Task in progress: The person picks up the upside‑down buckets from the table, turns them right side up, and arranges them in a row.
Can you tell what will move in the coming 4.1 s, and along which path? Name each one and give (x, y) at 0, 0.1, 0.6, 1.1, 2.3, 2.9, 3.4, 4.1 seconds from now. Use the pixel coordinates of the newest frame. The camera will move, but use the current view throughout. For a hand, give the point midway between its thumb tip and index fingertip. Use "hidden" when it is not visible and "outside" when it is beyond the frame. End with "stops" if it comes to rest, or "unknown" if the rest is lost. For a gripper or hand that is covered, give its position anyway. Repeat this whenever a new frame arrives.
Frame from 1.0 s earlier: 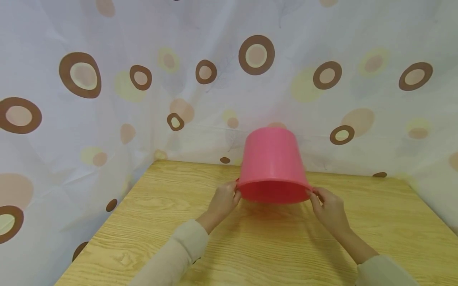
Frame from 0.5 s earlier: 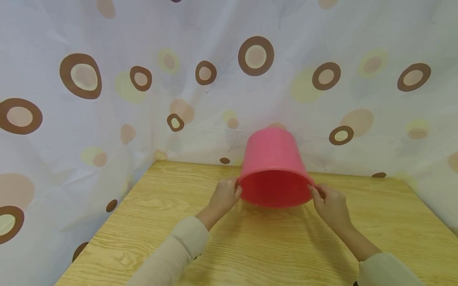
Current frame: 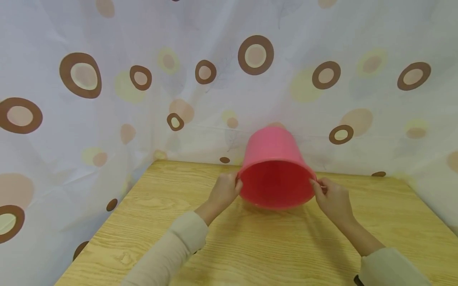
pink plastic bucket: (276, 169) (275, 169) (274, 172) (275, 177) (276, 181) (276, 186) stops
left hand: (243, 182) (243, 181) (239, 176) (241, 172) (239, 166) (240, 165) stops
right hand: (315, 183) (314, 182) (313, 176) (316, 172) (315, 169) stops

